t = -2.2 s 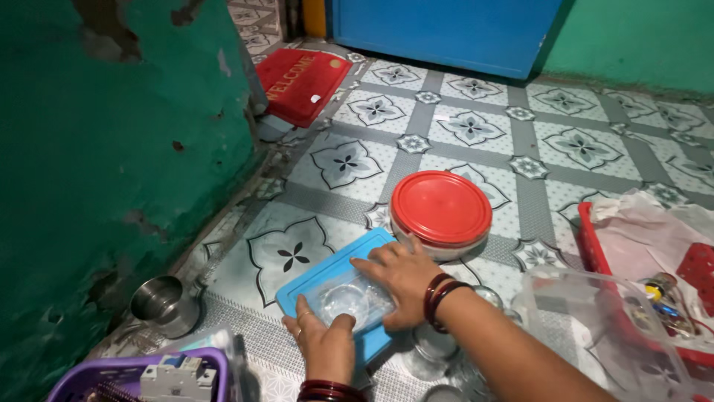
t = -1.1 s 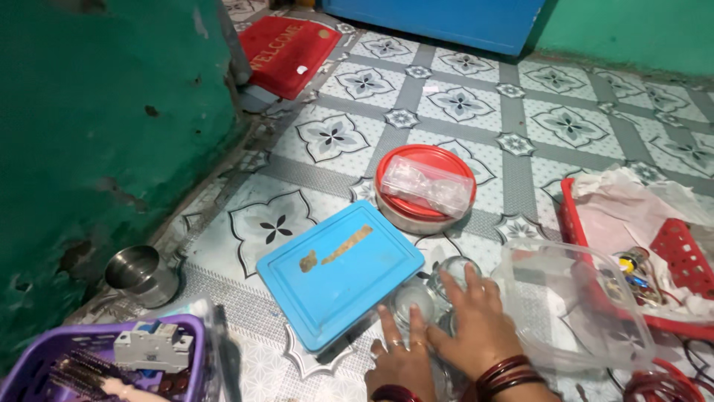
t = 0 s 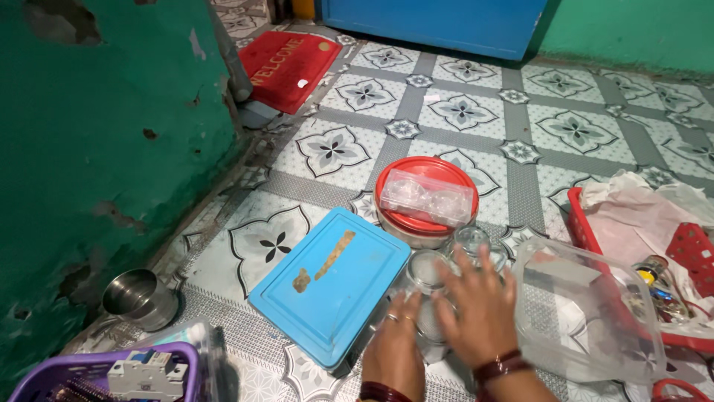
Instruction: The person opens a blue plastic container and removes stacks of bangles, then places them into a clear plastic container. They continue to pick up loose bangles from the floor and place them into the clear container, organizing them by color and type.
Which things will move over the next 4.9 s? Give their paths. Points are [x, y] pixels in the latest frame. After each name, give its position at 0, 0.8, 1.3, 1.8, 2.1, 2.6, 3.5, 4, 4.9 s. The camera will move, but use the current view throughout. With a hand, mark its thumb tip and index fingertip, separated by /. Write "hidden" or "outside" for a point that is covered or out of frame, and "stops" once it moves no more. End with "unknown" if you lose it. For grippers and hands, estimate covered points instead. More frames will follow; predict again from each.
blue rectangular lid: [330, 285] [323, 299] [327, 305] [325, 307] [326, 322] [327, 322] [331, 316] [330, 318] [312, 238]
translucent rectangular bangle box: [339, 308] [334, 322] [336, 330] [332, 332] [333, 344] [333, 346] [335, 341] [334, 341] [342, 326]
glass jar with silver top: [427, 271] [426, 254] stops
glass jar with silver top: [433, 324] [428, 303] [424, 300] stops
left hand: [405, 340]/[415, 289] [337, 348]/[334, 327] [347, 351]/[317, 291] [363, 337]/[367, 304] [367, 352]/[366, 326] [392, 368]/[377, 306] [391, 357]/[379, 300] [399, 353]/[379, 297] [270, 281]/[274, 249]
right hand: [438, 297]/[439, 262] [414, 313]/[421, 263] [402, 332]/[410, 293] [425, 323]/[421, 321] [419, 328]/[411, 322] [419, 338]/[417, 334] [427, 327]/[423, 342] [414, 330]/[422, 340] [402, 372]/[394, 352]

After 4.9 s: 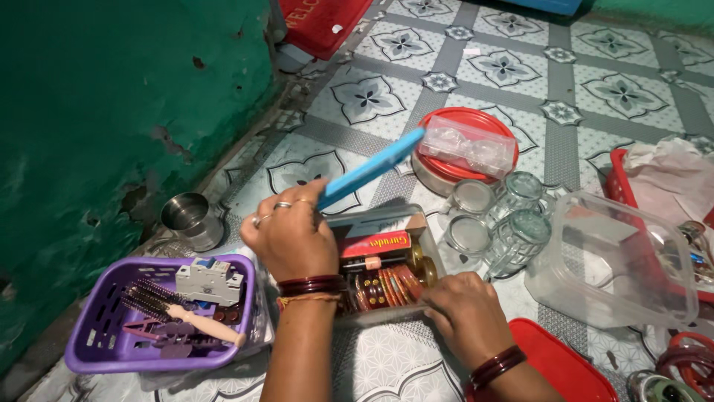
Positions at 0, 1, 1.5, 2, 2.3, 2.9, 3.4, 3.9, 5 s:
blue rectangular lid: [355, 179] [328, 219] [320, 219] stops
translucent rectangular bangle box: [374, 268] [383, 283] [383, 282] [377, 287] stops
dark red bangle stack: [375, 290] [375, 290] [375, 290] [375, 290] [375, 290] [406, 313] hidden hidden [377, 290]
left hand: [314, 215]/[322, 182] [310, 235]/[321, 209] [320, 231]/[324, 220] [341, 261]/[338, 254] [339, 270]/[344, 266] [394, 303]/[381, 293] [415, 313]/[391, 294] [429, 317]/[383, 279] [368, 260]/[360, 254]
right hand: [429, 314]/[423, 296] [457, 269]/[449, 255] [454, 271]/[454, 261] [402, 309]/[390, 287] [404, 310]/[391, 285] [408, 309]/[396, 284] [415, 305]/[406, 286] [418, 303]/[409, 289] [408, 313]/[394, 287]

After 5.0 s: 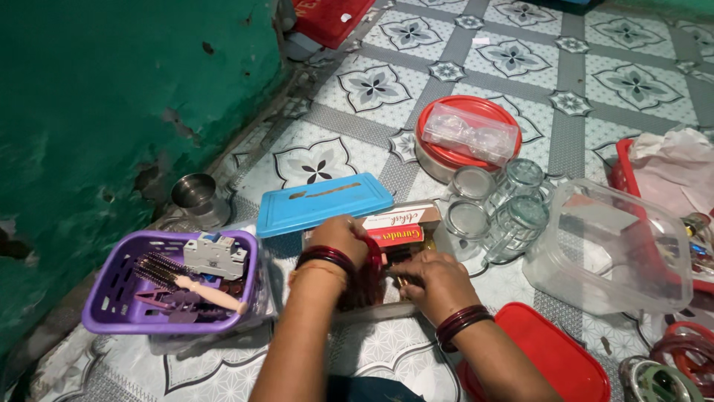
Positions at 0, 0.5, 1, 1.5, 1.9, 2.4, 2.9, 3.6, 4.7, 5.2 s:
dark red bangle stack: [370, 266] [411, 247] [501, 294] [545, 311] [555, 313] stops
amber bangle stack: [436, 264] [436, 264] [436, 264] [436, 264] [436, 264] [426, 252] [436, 263] [503, 265] [571, 311] [571, 311]
left hand: [366, 241]/[360, 235] [415, 235]/[407, 211] [517, 320]/[501, 255] [395, 249]/[401, 243] [426, 287]/[425, 265] [427, 256]/[415, 246] [438, 263]/[419, 242] [469, 265]/[472, 240] [305, 254]/[301, 255] [315, 270]/[310, 253]
right hand: [403, 292]/[391, 267] [430, 250]/[422, 234] [519, 276]/[520, 257] [537, 322]/[523, 316] [488, 269]/[483, 254] [428, 259]/[438, 250] [473, 269]/[468, 256] [498, 265]/[506, 236] [482, 281]/[474, 259] [334, 292]/[329, 262]

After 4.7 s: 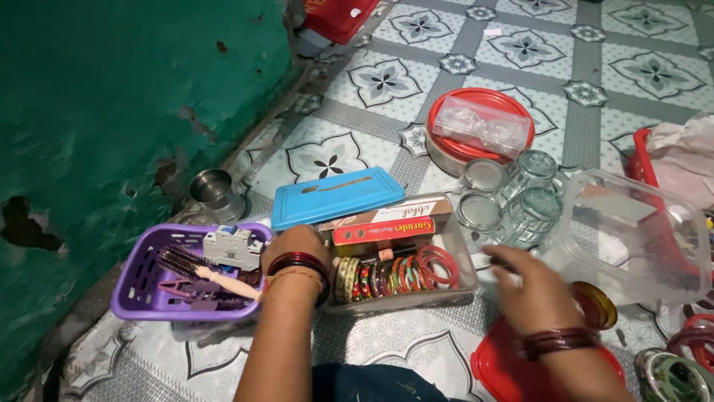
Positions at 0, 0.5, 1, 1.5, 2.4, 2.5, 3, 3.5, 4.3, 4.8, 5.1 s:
row of multicoloured bangles: [382, 278] [353, 277] [344, 277] [343, 278] [366, 276] [366, 275] [362, 278] [362, 276] [372, 281] [370, 274] [379, 272]
left hand: [317, 245]/[314, 246] [327, 260]/[322, 244] [324, 270]/[320, 252] [314, 256]/[319, 250] [344, 276]/[359, 264] [344, 283]/[361, 267] [341, 279]/[360, 268] [344, 284]/[359, 268] [374, 322]/[365, 256] [372, 318]/[362, 253] [379, 319]/[373, 251]
right hand: [493, 272]/[484, 250] [346, 282]/[341, 253] [356, 285]/[335, 262] [361, 282]/[339, 255] [401, 257]/[398, 249] [401, 256]/[397, 250] [378, 269]/[383, 259] [378, 273]/[378, 254] [374, 263]/[363, 261] [381, 256]/[373, 252] [398, 262]/[390, 249]

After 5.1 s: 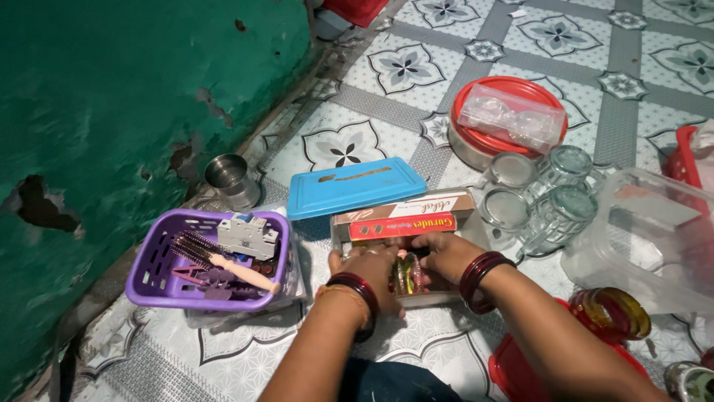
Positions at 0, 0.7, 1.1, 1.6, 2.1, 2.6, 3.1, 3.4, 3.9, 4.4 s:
row of multicoloured bangles: [405, 275] [424, 277] [420, 276] [422, 275] [427, 281] [398, 282] [392, 284] [385, 282] [385, 288] [385, 288]
left hand: [402, 322]/[396, 251] [414, 332]/[415, 264] [414, 324]/[423, 262] [417, 324]/[413, 270] [426, 308]/[430, 251] [435, 325]/[435, 255] [436, 322]/[436, 247] [443, 310]/[442, 244] [548, 315]/[557, 263] outside
right hand: [420, 262]/[411, 248] [445, 263]/[444, 251] [424, 290]/[416, 269] [422, 263]/[415, 253] [431, 262]/[412, 255] [442, 265]/[432, 261] [443, 269]/[441, 272] [448, 263]/[435, 257] [569, 305]/[555, 268] outside

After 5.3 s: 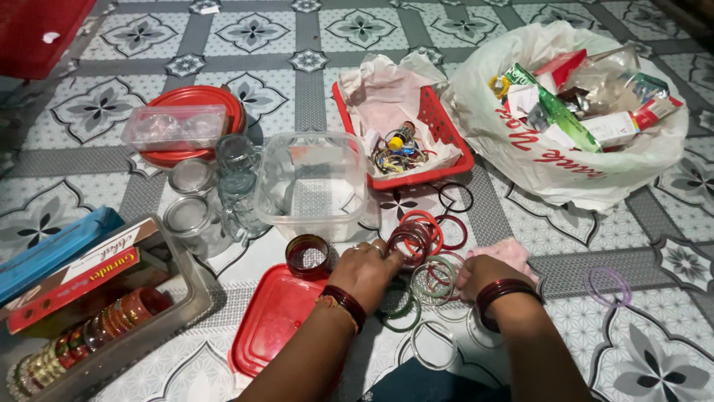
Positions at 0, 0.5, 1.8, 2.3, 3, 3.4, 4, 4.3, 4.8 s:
white bangle stack: [436, 281] [440, 291] [437, 284] [423, 269] [389, 265] [315, 266] [183, 269] [191, 273] [205, 289]
left hand: [382, 268]/[393, 258] [425, 291]/[437, 283] [446, 277]/[443, 270] [411, 227]/[431, 241] [380, 245]/[384, 222] [296, 271]/[295, 224] [129, 249]/[146, 230] [141, 252]/[160, 243] [145, 245]/[165, 267]
right hand: [472, 288]/[467, 286] [473, 268]/[478, 270] [472, 287]/[486, 281] [438, 276]/[443, 269] [384, 292]/[379, 237] [290, 313]/[279, 241] [152, 308]/[129, 246] [157, 312]/[137, 259] [155, 318]/[162, 283]

